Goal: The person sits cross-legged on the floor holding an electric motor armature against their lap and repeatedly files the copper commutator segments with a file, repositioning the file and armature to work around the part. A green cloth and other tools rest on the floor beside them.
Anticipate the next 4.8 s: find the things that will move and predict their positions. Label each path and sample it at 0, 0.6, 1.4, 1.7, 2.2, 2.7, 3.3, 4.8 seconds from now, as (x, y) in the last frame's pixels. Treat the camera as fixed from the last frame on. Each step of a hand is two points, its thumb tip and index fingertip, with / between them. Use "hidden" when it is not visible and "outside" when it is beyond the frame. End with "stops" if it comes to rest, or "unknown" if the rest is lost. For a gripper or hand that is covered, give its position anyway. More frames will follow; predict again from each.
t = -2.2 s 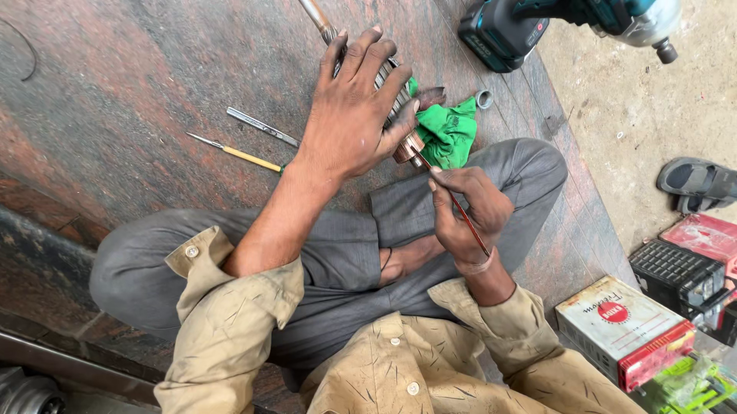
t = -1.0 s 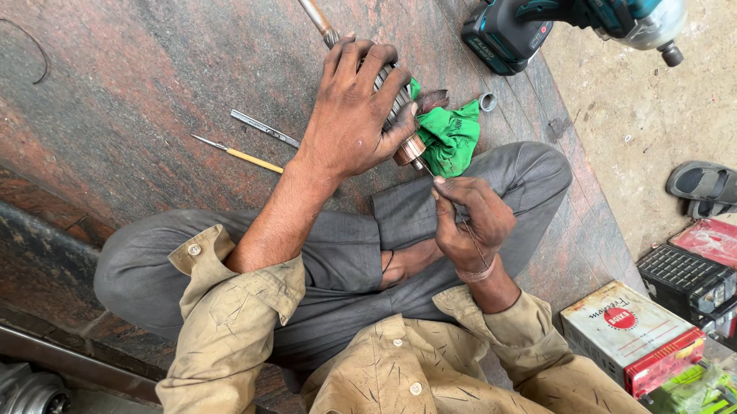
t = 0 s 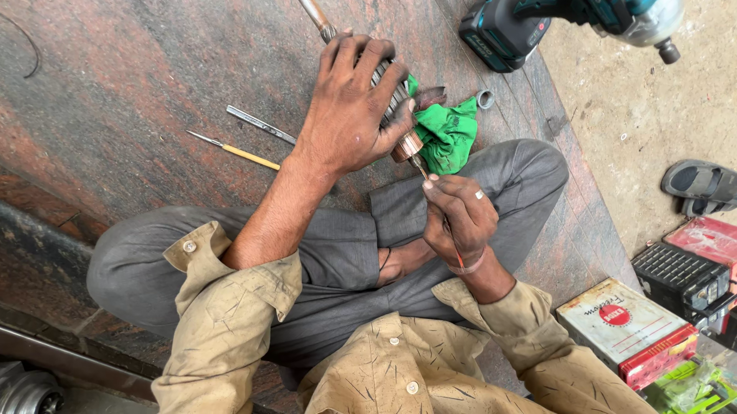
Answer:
thin red file blade: (442, 214) (441, 196) (448, 191) (454, 194) (458, 181) (469, 192) (457, 198) (447, 200)
left hand: (408, 107)/(397, 68) (408, 111)/(397, 68) (411, 109)/(400, 67) (413, 109)/(400, 67) (417, 108)/(405, 65) (418, 110)/(405, 67) (420, 108)/(409, 60) (425, 102)/(412, 57)
right hand: (430, 186)/(427, 183) (429, 178)/(432, 172) (437, 172)/(439, 166) (438, 172)/(444, 168) (445, 166)/(447, 160) (445, 172)/(449, 166) (441, 179)/(445, 173) (434, 176)/(435, 173)

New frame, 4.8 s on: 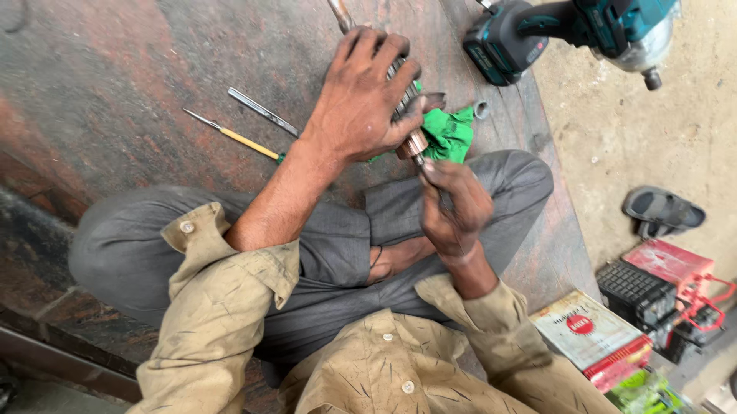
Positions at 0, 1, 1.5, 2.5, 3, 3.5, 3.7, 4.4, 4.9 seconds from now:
thin red file blade: (441, 202) (455, 202) (451, 204) (456, 191) (453, 184) (453, 201) (444, 208) (456, 199) (448, 190)
right hand: (429, 178)/(432, 175) (437, 179)/(442, 175) (437, 173)/(441, 174) (437, 168)/(444, 166) (437, 165)/(446, 163) (433, 177)/(440, 175) (431, 176)/(435, 178) (439, 175)/(447, 175) (435, 171)/(444, 170)

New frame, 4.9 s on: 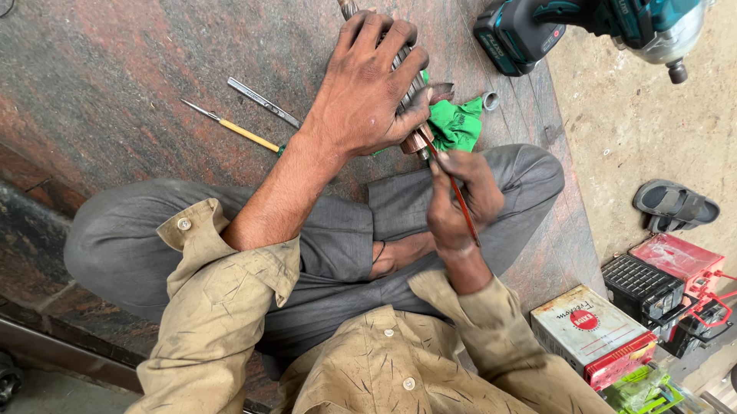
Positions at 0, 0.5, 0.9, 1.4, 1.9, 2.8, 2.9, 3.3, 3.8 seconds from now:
motor armature with copper commutator: (387, 76) (385, 80) (385, 81) (385, 80) (385, 79) (385, 81) (384, 80) (383, 77) (381, 91)
thin red file blade: (454, 185) (449, 194) (455, 211) (449, 195) (457, 206) (466, 206) (460, 205) (459, 212) (477, 207)
left hand: (427, 100)/(423, 52) (417, 93)/(412, 58) (423, 89)/(426, 47) (416, 85)/(418, 50) (415, 92)/(416, 59) (412, 93)/(415, 60) (412, 93)/(414, 60) (410, 88)/(411, 56) (412, 104)/(416, 65)
right hand: (441, 165)/(450, 164) (434, 172)/(442, 171) (437, 178)/(440, 179) (439, 178)/(446, 176) (435, 177)/(444, 178) (445, 179)/(453, 179) (442, 178)/(448, 180) (442, 190)/(445, 185) (452, 188)/(462, 180)

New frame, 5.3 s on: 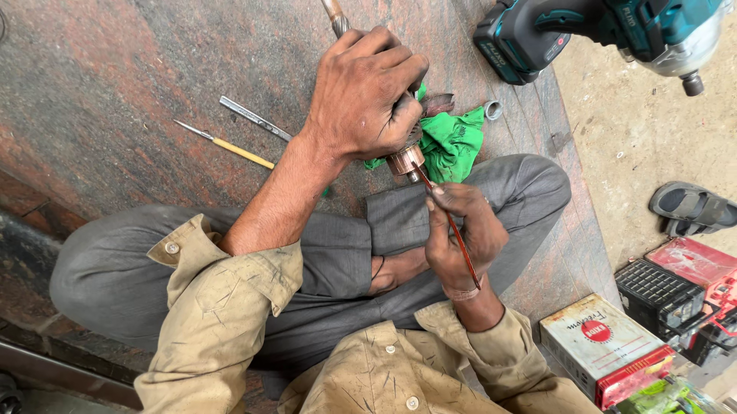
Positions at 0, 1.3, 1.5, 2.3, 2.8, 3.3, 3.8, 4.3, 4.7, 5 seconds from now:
thin red file blade: (451, 223) (449, 211) (453, 227) (443, 228) (478, 205) (471, 222) (447, 213) (468, 217) (471, 214) (446, 207)
left hand: (404, 104)/(414, 72) (406, 102)/(415, 68) (406, 100)/(415, 68) (409, 100)/(415, 70) (429, 105)/(430, 54) (411, 105)/(418, 71) (407, 103)/(408, 76) (408, 100)/(415, 70) (406, 100)/(409, 74) (400, 95)/(402, 74)
right hand: (434, 198)/(443, 196) (430, 183)/(442, 186) (433, 192)/(442, 201) (435, 191)/(432, 197) (459, 178)/(468, 179) (447, 197)/(462, 204) (428, 183)/(440, 192) (442, 194)/(455, 198) (443, 187)/(457, 194) (427, 176)/(438, 185)

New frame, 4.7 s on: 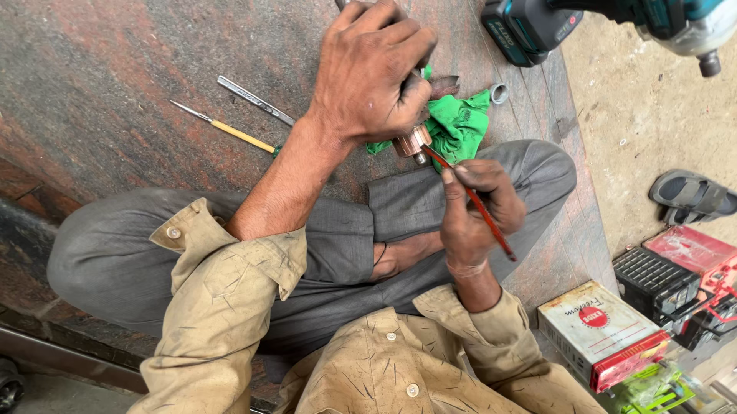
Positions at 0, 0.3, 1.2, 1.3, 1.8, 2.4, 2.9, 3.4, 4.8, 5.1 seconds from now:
thin red file blade: (474, 200) (450, 193) (469, 207) (467, 210) (464, 214) (454, 210) (456, 210) (479, 203) (446, 209) (443, 207)
right hand: (447, 172)/(461, 180) (431, 161)/(443, 170) (445, 181)/(461, 186) (442, 180)/(457, 188) (437, 175)/(449, 184) (434, 172)/(443, 184) (438, 170)/(444, 181) (453, 178)/(467, 182) (427, 179)/(439, 187) (426, 175)/(438, 186)

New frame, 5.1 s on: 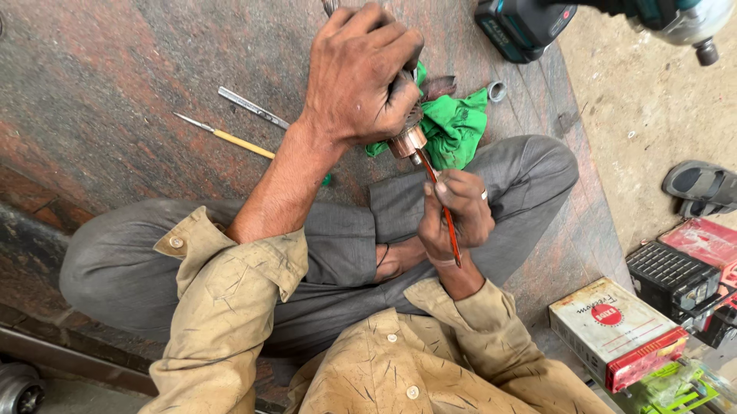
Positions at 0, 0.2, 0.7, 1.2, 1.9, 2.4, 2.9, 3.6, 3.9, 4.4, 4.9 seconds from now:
thin red file blade: (444, 207) (433, 191) (441, 208) (457, 205) (496, 177) (477, 190) (482, 209) (463, 204) (461, 211) (447, 204) (464, 205)
left hand: (401, 83)/(401, 60) (400, 83)/(399, 60) (406, 95)/(413, 52) (409, 90)/(412, 53) (405, 93)/(416, 50) (404, 88)/(408, 58) (404, 88)/(412, 53) (405, 88)/(411, 53) (403, 87)/(408, 57) (402, 87)/(413, 47) (401, 85)/(402, 63)
right hand: (426, 176)/(438, 186) (426, 168)/(433, 178) (425, 182)/(439, 193) (437, 205)/(447, 201) (474, 160)/(498, 171) (439, 163)/(457, 163) (451, 172)/(472, 183) (434, 167)/(459, 183) (431, 171)/(453, 190) (426, 168)/(446, 186) (436, 170)/(456, 180)

